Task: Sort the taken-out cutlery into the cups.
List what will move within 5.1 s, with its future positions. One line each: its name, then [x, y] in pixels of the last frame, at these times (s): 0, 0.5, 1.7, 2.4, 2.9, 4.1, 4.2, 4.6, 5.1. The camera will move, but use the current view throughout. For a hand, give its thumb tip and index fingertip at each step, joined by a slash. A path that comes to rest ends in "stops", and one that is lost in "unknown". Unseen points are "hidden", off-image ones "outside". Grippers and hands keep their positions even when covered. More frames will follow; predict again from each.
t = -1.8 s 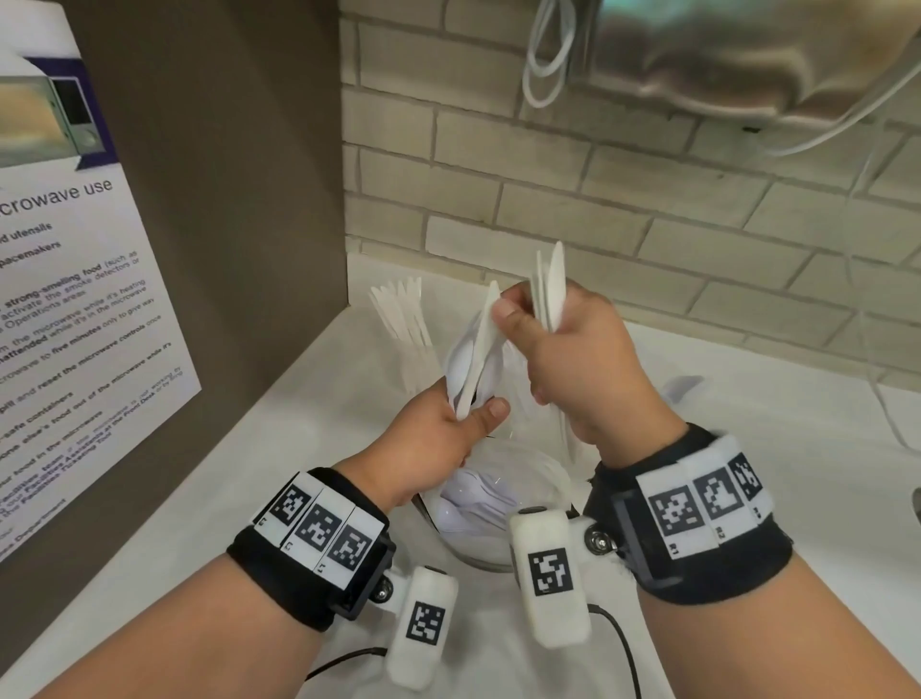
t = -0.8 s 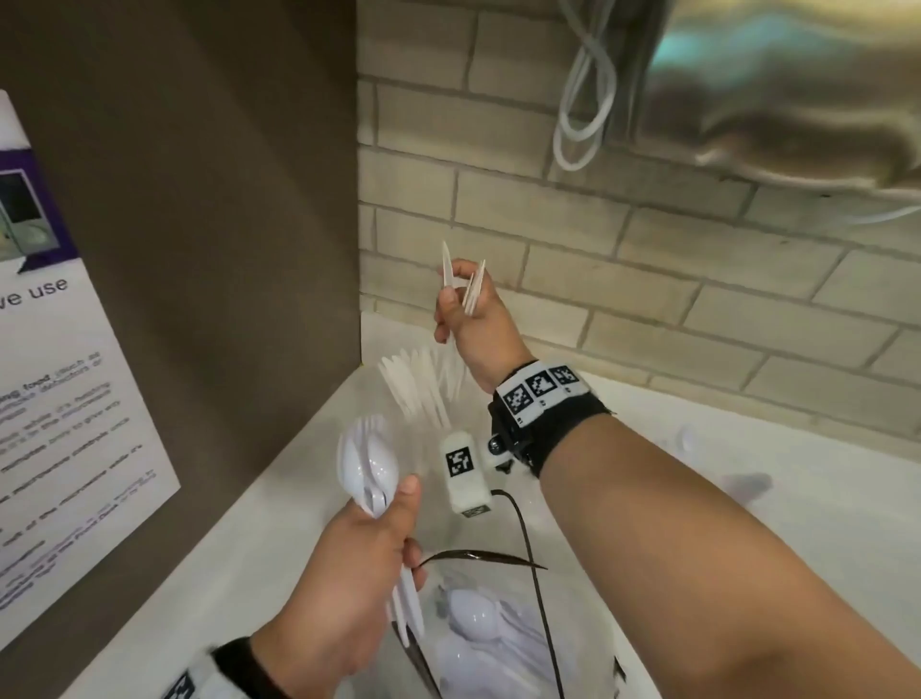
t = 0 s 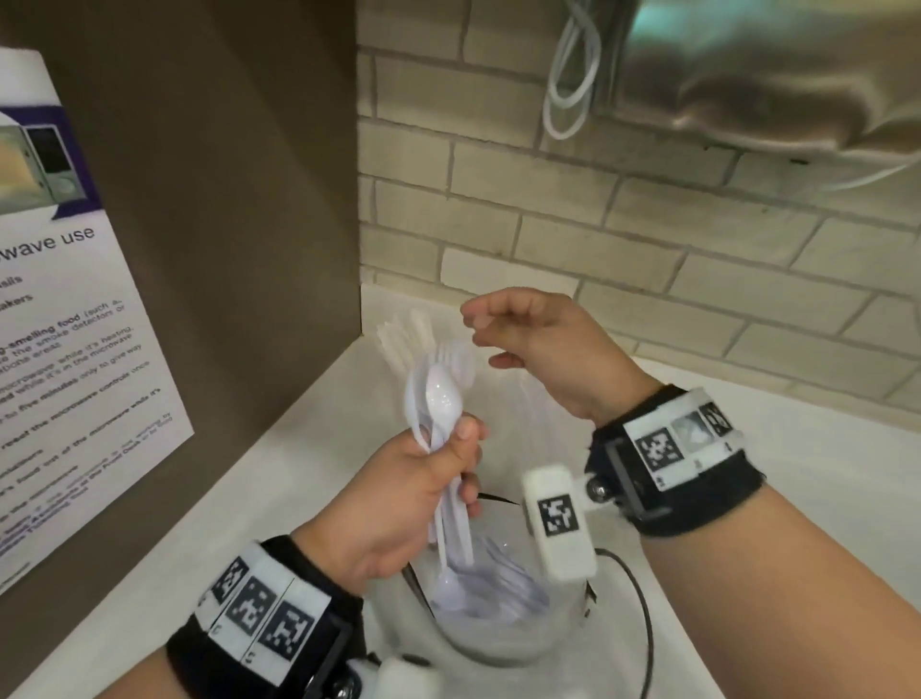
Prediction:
bunch of white plastic cutlery, mostly spoons: [442, 440] [534, 459] [535, 477] [529, 468] [531, 476] [490, 440] [480, 416] [470, 400] [495, 415]
bunch of white plastic forks: hidden hidden [624, 358] [652, 364] [643, 334] [695, 293] [665, 306] [585, 331] hidden
left hand: [478, 415]/[486, 437] [586, 468]/[590, 439] [573, 497]/[603, 480] [560, 484]/[595, 474] [560, 490]/[573, 493] [518, 418]/[540, 440] [501, 389]/[522, 408] [489, 368]/[505, 381] [514, 385]/[537, 409]
right hand: [476, 325]/[462, 312] [573, 367]/[555, 364] [583, 355]/[584, 384] [591, 383]/[586, 386] [624, 294]/[612, 298] [690, 259]/[700, 237] [652, 281]/[664, 259] [573, 314]/[565, 294] [574, 332]/[562, 332]

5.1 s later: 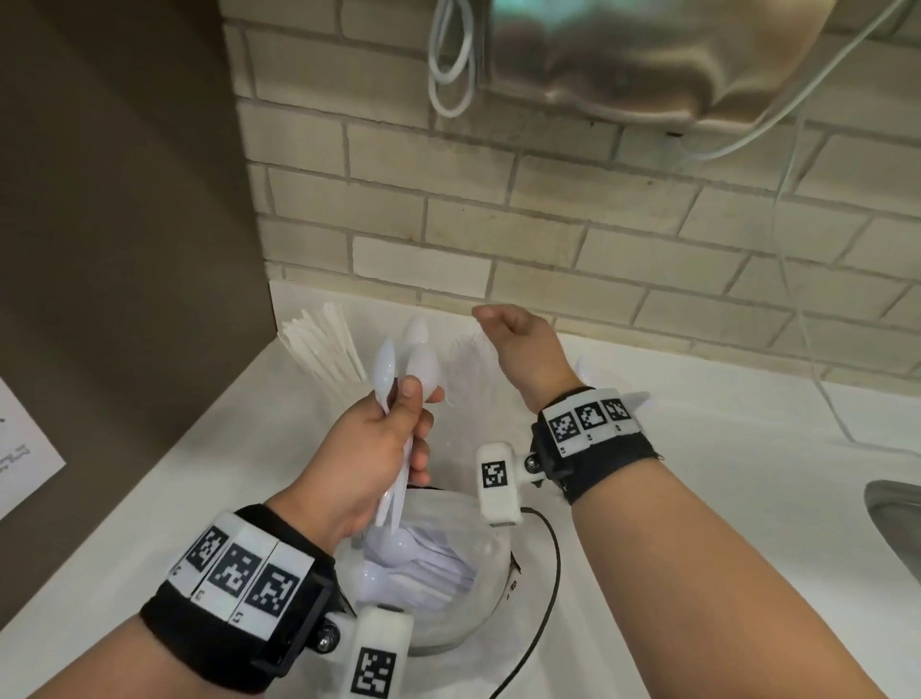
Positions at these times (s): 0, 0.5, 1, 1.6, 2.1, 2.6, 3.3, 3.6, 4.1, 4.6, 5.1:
bunch of white plastic cutlery, mostly spoons: [401, 404] [465, 428] [620, 357] [580, 393] hidden hidden hidden hidden hidden hidden hidden
bunch of white plastic cutlery, mostly spoons: hidden hidden hidden hidden [413, 567] [386, 579] [401, 543] [398, 540] [396, 545] [399, 544] [405, 522]
clear plastic zip bag: [429, 572] [429, 572] [429, 572] [434, 571] [427, 572] [402, 593] [391, 590] [394, 597] [393, 589] [380, 603] [376, 622]
left hand: [417, 371]/[446, 393] [520, 504]/[509, 432] [477, 521]/[471, 482] [414, 525]/[448, 527] [374, 543]/[406, 530] [377, 632]/[392, 496] [346, 600]/[380, 492] [383, 615]/[390, 499] [365, 598]/[382, 487] [355, 593]/[387, 486] [347, 582]/[380, 506]
right hand: [482, 312]/[473, 313] [439, 422]/[446, 342] [605, 335]/[619, 289] [596, 365]/[598, 348] [526, 391]/[520, 373] [401, 580]/[417, 562] [421, 567]/[422, 540] [413, 567]/[417, 537] [402, 587]/[415, 560] [416, 589]/[403, 565] [404, 569]/[390, 544]

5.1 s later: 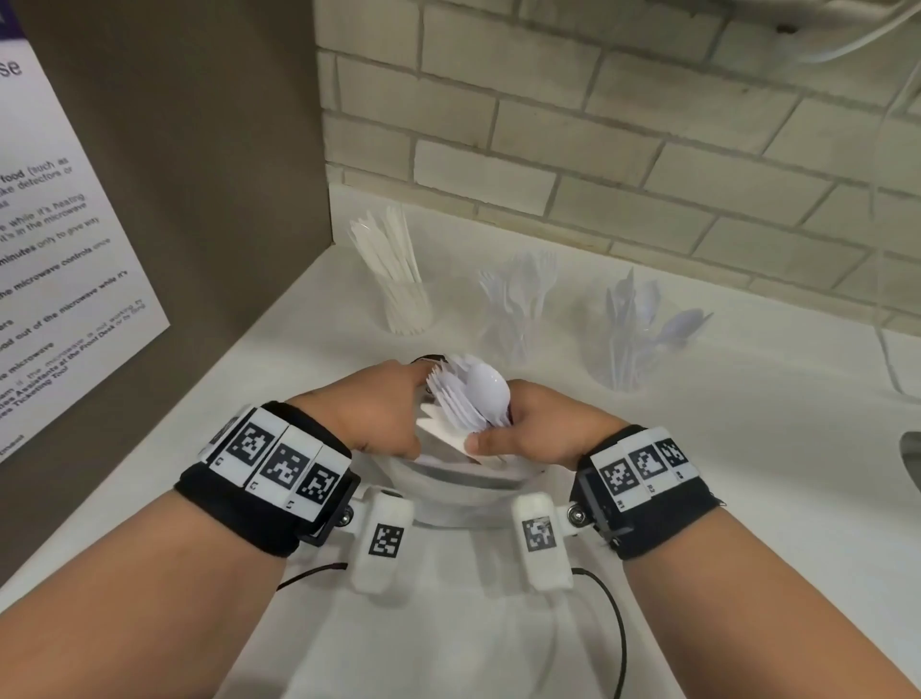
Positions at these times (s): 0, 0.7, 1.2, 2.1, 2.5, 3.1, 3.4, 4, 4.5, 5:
bunch of white plastic cutlery, mostly spoons: [468, 404] [535, 244] [512, 260] [442, 274] [444, 279] [417, 236] [417, 258] [413, 257] [420, 259] [428, 262]
bunch of white plastic knives: hidden hidden hidden hidden hidden [436, 237] [435, 254] [437, 249] [440, 246] [478, 231]
clear plastic zip bag: [460, 458] [471, 422] stops
left hand: [413, 449]/[441, 393] [467, 303]/[514, 356] [446, 296]/[498, 309] [483, 246]/[440, 150] [502, 303]/[517, 301] [460, 285]/[452, 263] [476, 309]/[463, 265] [459, 299]/[436, 250] [459, 305]/[443, 270] [472, 311]/[462, 250]
right hand: [465, 442]/[454, 421] [508, 230]/[502, 228] [457, 288]/[463, 275] [425, 379]/[452, 373] [403, 404]/[405, 394] [408, 237]/[465, 193] [454, 231]/[475, 196] [424, 242]/[441, 217] [421, 232]/[442, 223] [478, 196]/[473, 182]

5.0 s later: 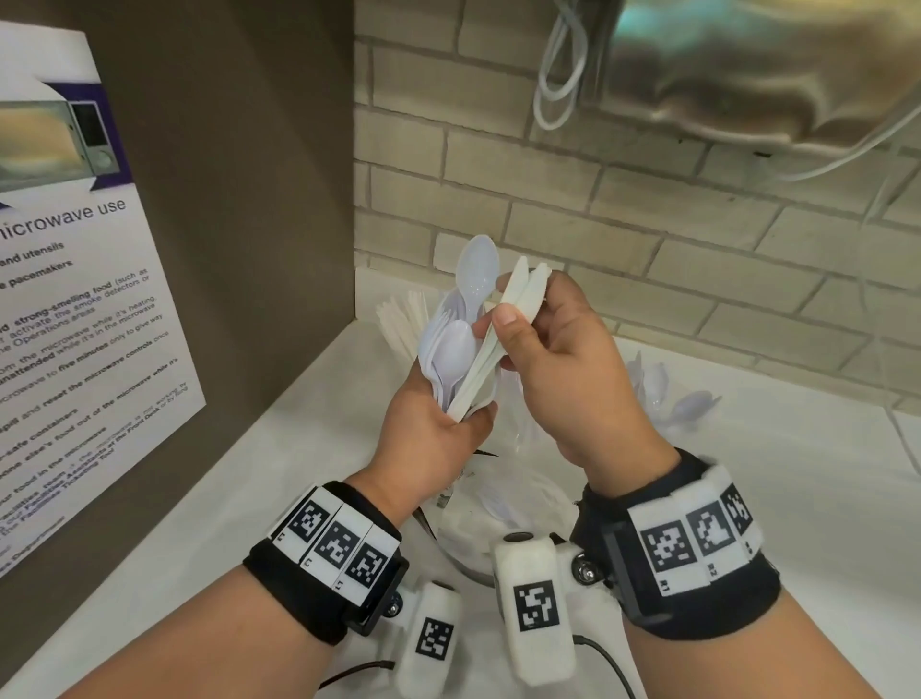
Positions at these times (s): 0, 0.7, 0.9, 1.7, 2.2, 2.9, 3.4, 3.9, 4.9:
bunch of white plastic cutlery, mostly spoons: [450, 353] [456, 367] [456, 372] [343, 337] [376, 346] [451, 368] [465, 383] [471, 376] [507, 422]
bunch of white plastic knives: [499, 334] [499, 342] [514, 335] [449, 269] hidden hidden hidden hidden hidden
bunch of white plastic forks: hidden hidden hidden hidden hidden [559, 355] [562, 352] [554, 342] [568, 339]
left hand: [491, 399]/[482, 343] [503, 413]/[494, 382] [499, 412]/[484, 402] [384, 335]/[390, 350] [417, 343]/[421, 346] [472, 361]/[492, 382] [493, 392]/[509, 391] [490, 398]/[504, 404] [524, 468]/[553, 460]
right hand: [500, 306]/[495, 291] [503, 309]/[484, 292] [525, 283]/[519, 295] [447, 247]/[445, 256] [438, 296]/[447, 297] [561, 330]/[549, 308] [529, 296]/[502, 321] [517, 325]/[505, 306] [522, 392]/[483, 334]

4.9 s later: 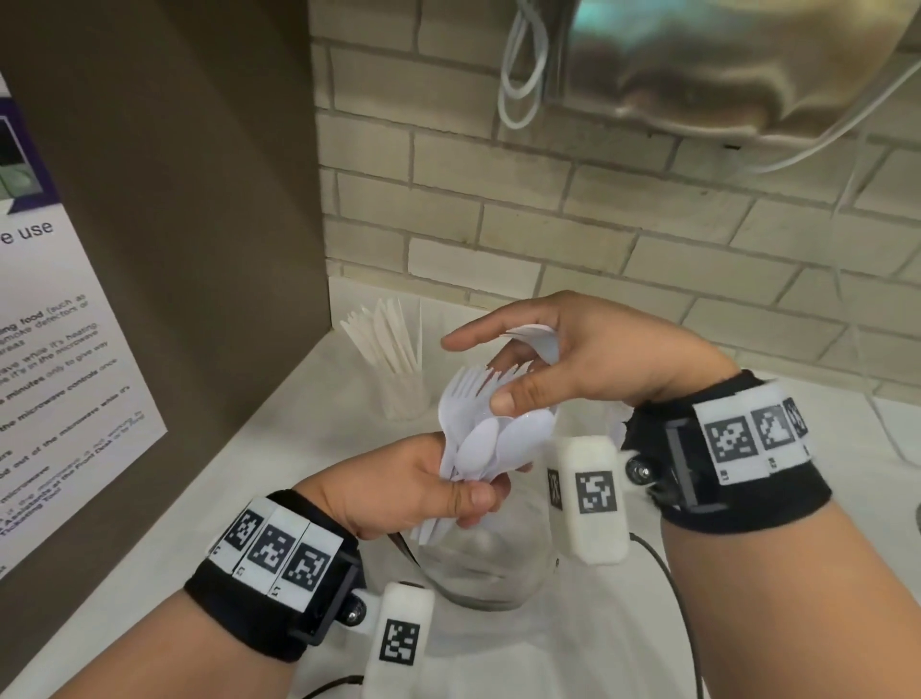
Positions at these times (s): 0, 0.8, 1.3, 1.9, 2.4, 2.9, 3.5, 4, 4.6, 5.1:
bunch of white plastic cutlery, mostly spoons: [478, 440] [499, 441] [489, 431] [495, 466] [513, 454] [506, 455] [441, 376] [456, 376] [529, 397] [549, 408]
bunch of white plastic forks: [537, 350] [553, 354] [560, 379] [528, 388] [557, 367] [610, 321] [548, 330] [519, 375] hidden hidden
left hand: [498, 486]/[529, 475] [504, 476]/[511, 486] [500, 458]/[508, 475] [512, 481]/[555, 493] [526, 468]/[534, 483] [507, 476]/[520, 477] [447, 374]/[463, 375] [466, 376]/[477, 383] [565, 441]/[525, 458] [573, 495]/[535, 425]
right hand: [490, 408]/[448, 348] [505, 369]/[481, 356] [531, 391]/[510, 388] [508, 385]/[467, 370] [532, 342]/[515, 346] [599, 280]/[605, 263] [521, 326]/[524, 311] [525, 335]/[519, 320] [524, 398]/[531, 303] [541, 390]/[545, 350]

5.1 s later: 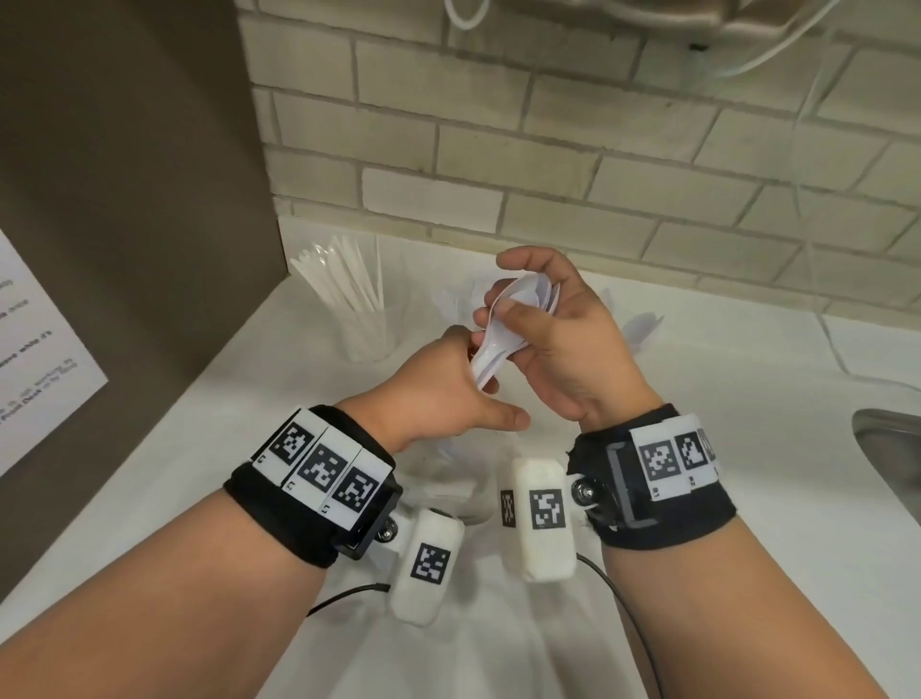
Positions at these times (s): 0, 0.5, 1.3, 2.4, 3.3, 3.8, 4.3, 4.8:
bunch of white plastic cutlery, mostly spoons: [507, 329] [663, 243] hidden hidden hidden hidden hidden hidden
bunch of mixed white plastic cutlery: hidden hidden hidden hidden [418, 470] [412, 455] [423, 457] [443, 457]
clear plastic zip bag: [453, 483] [453, 483] [453, 483] [439, 472] [442, 479] [443, 466] [440, 462] [430, 464]
left hand: [533, 414]/[497, 351] [488, 449]/[487, 424] [484, 444]/[478, 428] [365, 465]/[413, 421] [363, 502]/[409, 438] [360, 471]/[407, 418] [364, 445]/[399, 400] [354, 444]/[391, 392]
right hand: [498, 311]/[500, 268] [698, 236]/[663, 200] [604, 285]/[604, 283] [443, 486]/[471, 435] [437, 480]/[445, 454] [440, 469]/[445, 463] [426, 478]/[432, 467] [441, 500]/[431, 485]

